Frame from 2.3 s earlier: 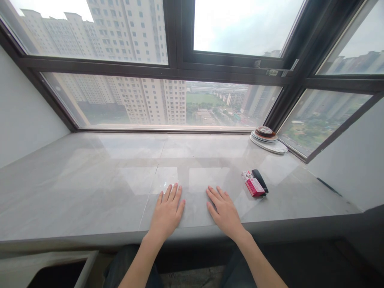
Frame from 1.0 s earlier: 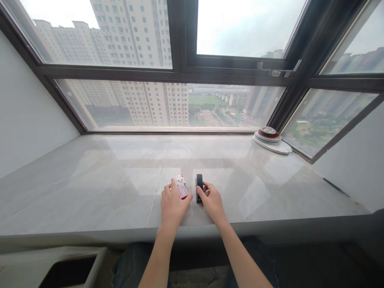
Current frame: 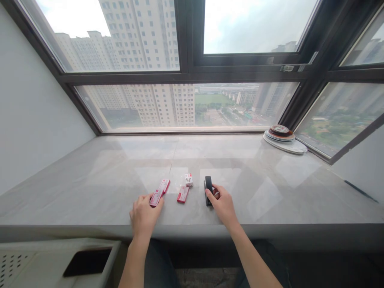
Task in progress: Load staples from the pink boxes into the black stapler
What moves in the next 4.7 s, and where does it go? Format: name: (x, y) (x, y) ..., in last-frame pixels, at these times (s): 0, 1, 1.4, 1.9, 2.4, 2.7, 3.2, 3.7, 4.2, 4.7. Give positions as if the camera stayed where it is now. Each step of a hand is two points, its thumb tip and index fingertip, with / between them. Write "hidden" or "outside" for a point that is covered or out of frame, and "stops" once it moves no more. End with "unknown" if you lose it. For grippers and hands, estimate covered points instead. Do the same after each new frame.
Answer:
black stapler: (208, 190) (209, 189) (200, 187) (213, 189) (215, 189) (215, 188) (218, 189) (215, 189) (215, 189) (206, 188)
pink staple box: (183, 194) (207, 204) (204, 206) (207, 202) (209, 203) (205, 204) (200, 204) (204, 203) (208, 201) (210, 201)
left hand: (160, 197)/(156, 193) (203, 211)/(205, 197) (205, 212)/(202, 194) (201, 209)/(201, 197) (200, 208)/(200, 201) (199, 209)/(201, 201) (200, 209)/(200, 199) (198, 207)/(195, 199) (201, 200)/(202, 197) (203, 200)/(203, 197)
right hand: (209, 190)/(211, 186) (216, 190)/(209, 184) (196, 185)/(195, 183) (237, 183)/(234, 189) (218, 200)/(222, 206) (208, 193)/(208, 192) (196, 191)/(195, 191) (212, 201)/(213, 204) (224, 198)/(227, 200) (211, 183)/(210, 178)

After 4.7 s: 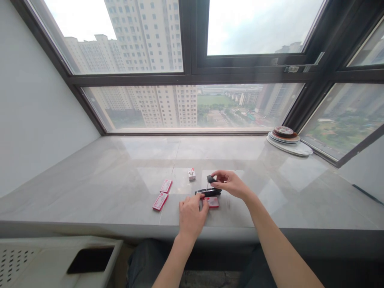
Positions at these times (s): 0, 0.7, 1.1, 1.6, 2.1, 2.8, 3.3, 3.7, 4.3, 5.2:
black stapler: (209, 189) (208, 189) (208, 188) (213, 192) (195, 191) (162, 188) stops
pink staple box: (166, 186) (166, 186) (167, 186) hidden hidden hidden (150, 182) stops
pink staple box: (160, 201) (160, 201) (161, 201) hidden hidden hidden (145, 196) stops
pink staple box: (212, 202) (190, 204) (168, 200) hidden hidden hidden (153, 196) stops
small white patterned box: (191, 174) (191, 174) (191, 174) (190, 175) (184, 182) (154, 181) (157, 181) stops
left hand: (206, 201)/(206, 198) (192, 204)/(191, 204) (172, 200)/(168, 198) (194, 185)/(186, 172) (187, 193)/(186, 182) (152, 189)/(155, 180) (204, 198)/(203, 184) stops
right hand: (214, 185)/(213, 179) (208, 190)/(209, 186) (210, 189)/(210, 185) (211, 187)/(212, 189) (194, 186)/(194, 192) (166, 185)/(167, 181) (219, 197)/(217, 184) unknown

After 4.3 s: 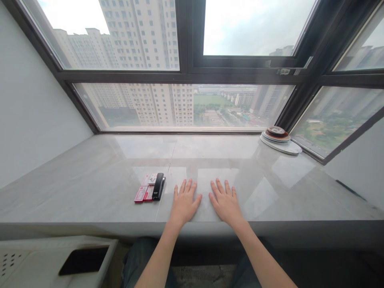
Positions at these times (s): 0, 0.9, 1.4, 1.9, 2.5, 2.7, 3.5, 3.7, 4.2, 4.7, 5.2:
black stapler: (158, 186) (158, 186) (158, 186) (158, 186) (158, 186) (157, 185) (199, 184) (200, 181) (211, 184) stops
pink staple box: (149, 194) (149, 194) (149, 194) (149, 194) (149, 194) (149, 194) (149, 194) (149, 194) (149, 194) (165, 197) (205, 199)
left hand: (200, 196)/(199, 183) (201, 197)/(199, 184) (200, 197)/(199, 184) (201, 197)/(199, 184) (195, 202)/(199, 188) (194, 202)/(197, 190) (196, 202)/(198, 190) (193, 200)/(195, 189) (189, 197)/(191, 188) (166, 202)/(164, 195) (202, 205)/(202, 192)

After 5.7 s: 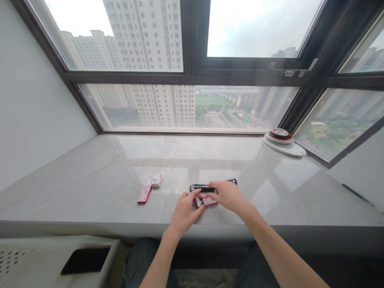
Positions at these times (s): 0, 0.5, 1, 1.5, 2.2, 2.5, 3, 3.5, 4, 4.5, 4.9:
black stapler: (212, 186) (212, 186) (212, 186) (212, 186) (214, 186) (214, 189) (213, 188) (214, 189) (200, 191) (221, 186) (215, 195)
left hand: (202, 207)/(202, 190) (201, 207)/(202, 191) (201, 206)/(202, 191) (203, 206)/(201, 191) (197, 193)/(194, 185) (200, 197)/(197, 191) (199, 197)/(197, 191) (199, 197)/(197, 190) (198, 197)/(196, 191) (202, 210)/(221, 200) (199, 208)/(204, 192)
right hand: (209, 195)/(209, 192) (209, 200)/(207, 201) (217, 197)/(217, 199) (223, 202)/(222, 196) (210, 203)/(209, 202) (205, 191)/(203, 190) (205, 191)/(206, 193) (231, 183)/(228, 180) (202, 192)/(202, 188) (219, 183)/(219, 182) (216, 191)/(211, 188)

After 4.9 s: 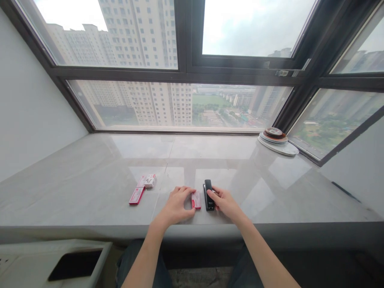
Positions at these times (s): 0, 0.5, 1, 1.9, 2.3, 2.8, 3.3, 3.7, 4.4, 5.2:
black stapler: (209, 195) (206, 195) (206, 195) (206, 195) (206, 195) (206, 195) (206, 195) (207, 195) (222, 188) (261, 179)
pink staple box: (142, 182) (142, 182) (142, 182) (143, 191) (143, 196) (181, 198) (200, 199) (200, 200) (217, 193) (256, 183)
pink staple box: (137, 195) (139, 192) (169, 206) (198, 202) (198, 202) (198, 202) (199, 204) (200, 207) (217, 199) (255, 187)
pink staple box: (196, 201) (197, 205) (197, 205) (197, 205) (197, 205) (197, 205) (200, 208) (201, 210) (218, 202) (255, 190)
small white patterned box: (150, 181) (150, 181) (150, 181) (150, 181) (150, 181) (150, 181) (150, 181) (175, 183) (213, 180) (249, 173)
left hand: (192, 209)/(198, 193) (157, 195)/(148, 186) (171, 213)/(169, 198) (159, 181)/(163, 173) (146, 202)/(147, 189) (182, 207)/(181, 193) (197, 203)/(195, 186) (175, 177)/(175, 180) (214, 181)/(211, 178) (240, 182)/(234, 175)
right hand: (210, 192)/(205, 189) (216, 188)/(213, 184) (213, 194)/(211, 185) (214, 192)/(209, 191) (213, 193)/(209, 194) (212, 194)/(208, 194) (214, 193)/(211, 192) (203, 214)/(208, 192) (221, 205)/(219, 195) (267, 188)/(273, 176)

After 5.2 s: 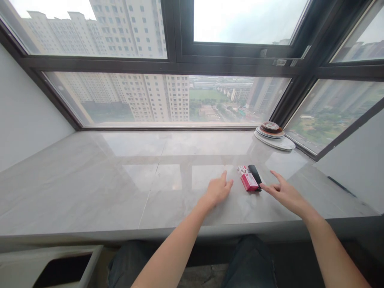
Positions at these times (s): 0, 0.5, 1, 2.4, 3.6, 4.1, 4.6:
black stapler: (256, 176) (256, 176) (256, 176) (256, 176) (254, 177) (199, 182) (207, 190)
pink staple box: (250, 181) (250, 181) (250, 181) (250, 181) (248, 180) (191, 184) (177, 184)
pink staple box: (249, 185) (249, 185) (249, 185) (249, 185) (248, 184) (191, 191) (176, 192)
pink staple box: (249, 188) (249, 188) (249, 188) (249, 188) (247, 187) (191, 194) (186, 192)
small white patterned box: (243, 170) (243, 170) (243, 170) (243, 170) (242, 169) (191, 171) (183, 174)
left hand: (234, 180)/(228, 172) (179, 198)/(181, 184) (179, 199)/(181, 185) (181, 200)/(180, 185) (182, 198)/(182, 185) (179, 191)/(177, 181) (181, 185)/(175, 179)
right hand: (261, 186)/(268, 173) (205, 194)/(205, 181) (201, 196)/(205, 181) (202, 196)/(205, 182) (254, 170)/(252, 176) (200, 177)/(199, 183) (208, 184)/(209, 183)

